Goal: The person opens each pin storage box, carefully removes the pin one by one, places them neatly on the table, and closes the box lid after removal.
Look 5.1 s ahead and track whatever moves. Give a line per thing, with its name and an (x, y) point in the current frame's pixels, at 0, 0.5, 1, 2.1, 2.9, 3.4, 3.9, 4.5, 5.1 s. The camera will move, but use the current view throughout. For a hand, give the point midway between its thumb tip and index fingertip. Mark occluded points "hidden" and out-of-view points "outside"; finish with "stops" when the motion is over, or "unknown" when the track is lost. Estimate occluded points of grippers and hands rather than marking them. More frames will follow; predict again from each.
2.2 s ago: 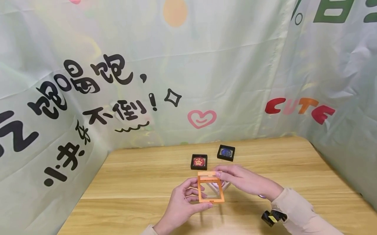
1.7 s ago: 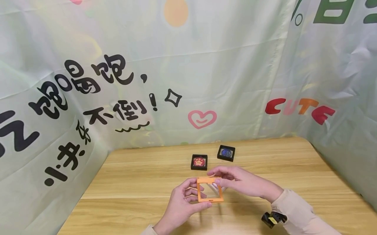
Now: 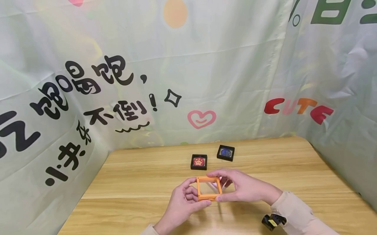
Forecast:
orange square pin box: (210, 188) (210, 187) (210, 187) (211, 188) (212, 187) (216, 185) (224, 180) (237, 169) (247, 166)
right hand: (215, 187) (216, 188) (216, 189) (217, 190) (213, 190) (216, 188) (225, 180) (238, 169) (247, 167)

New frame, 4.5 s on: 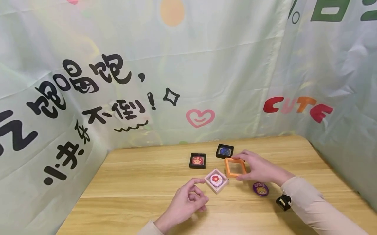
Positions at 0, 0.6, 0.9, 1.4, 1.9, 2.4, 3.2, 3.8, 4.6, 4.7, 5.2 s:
orange square pin box: (236, 168) (246, 165) (252, 162) (257, 161) (258, 160) (260, 161) (260, 161) (259, 161) (261, 161) stops
left hand: (210, 192) (209, 197) (209, 196) (209, 197) (209, 200) (211, 201) (212, 203) (213, 202) (210, 198) (210, 198) (209, 189)
right hand: (237, 168) (246, 166) (252, 164) (259, 163) (261, 163) (263, 163) (265, 163) (264, 163) (267, 163) (268, 162) (258, 162)

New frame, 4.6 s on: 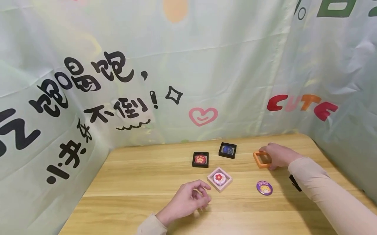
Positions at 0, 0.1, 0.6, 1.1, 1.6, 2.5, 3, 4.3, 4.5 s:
pink square pin box: (220, 180) (220, 180) (220, 180) (220, 180) (219, 179) (218, 180) (217, 181) (216, 187) (215, 188)
white round pin with red flower: (220, 179) (220, 179) (220, 179) (220, 179) (220, 178) (218, 179) (217, 180) (217, 186) (216, 188)
left hand: (214, 197) (214, 197) (212, 188) (215, 183) (216, 185) (218, 188) (218, 190) (216, 194) (216, 196)
right hand: (270, 162) (271, 161) (261, 161) (237, 167) (225, 179) (222, 183) (221, 186) (222, 194) (223, 196)

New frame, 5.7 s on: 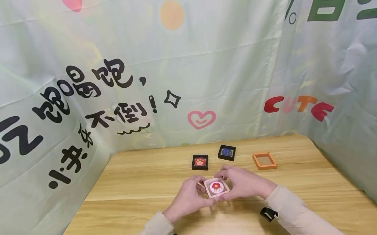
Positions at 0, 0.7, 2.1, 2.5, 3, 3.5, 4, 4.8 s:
left hand: (217, 195) (214, 185) (215, 188) (216, 188) (217, 188) (217, 189) stops
right hand: (220, 190) (219, 186) (226, 193) (223, 191) (223, 191) (222, 191) (224, 193) (227, 196)

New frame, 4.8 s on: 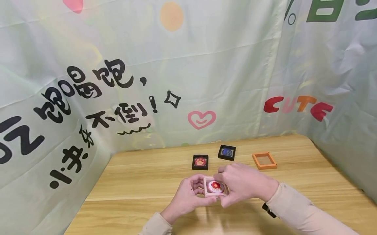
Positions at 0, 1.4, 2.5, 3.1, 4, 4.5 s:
pink square pin box: (216, 187) (214, 185) (215, 185) (213, 184) (214, 179) (213, 177)
right hand: (228, 195) (221, 188) (219, 178) (216, 173) (219, 163) (222, 161)

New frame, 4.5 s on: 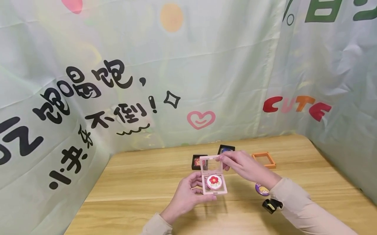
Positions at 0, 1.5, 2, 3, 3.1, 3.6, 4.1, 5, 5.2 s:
pink square pin box: (213, 177) (211, 174) (211, 173) (211, 173) (210, 173) stops
white round pin with red flower: (214, 182) (214, 178) (214, 179) (215, 178) (217, 177) (223, 175) (230, 172) (240, 178) (243, 180)
right hand: (222, 161) (213, 180) (213, 181) (214, 181) (215, 180) (221, 178) (229, 176) (240, 181) (243, 183)

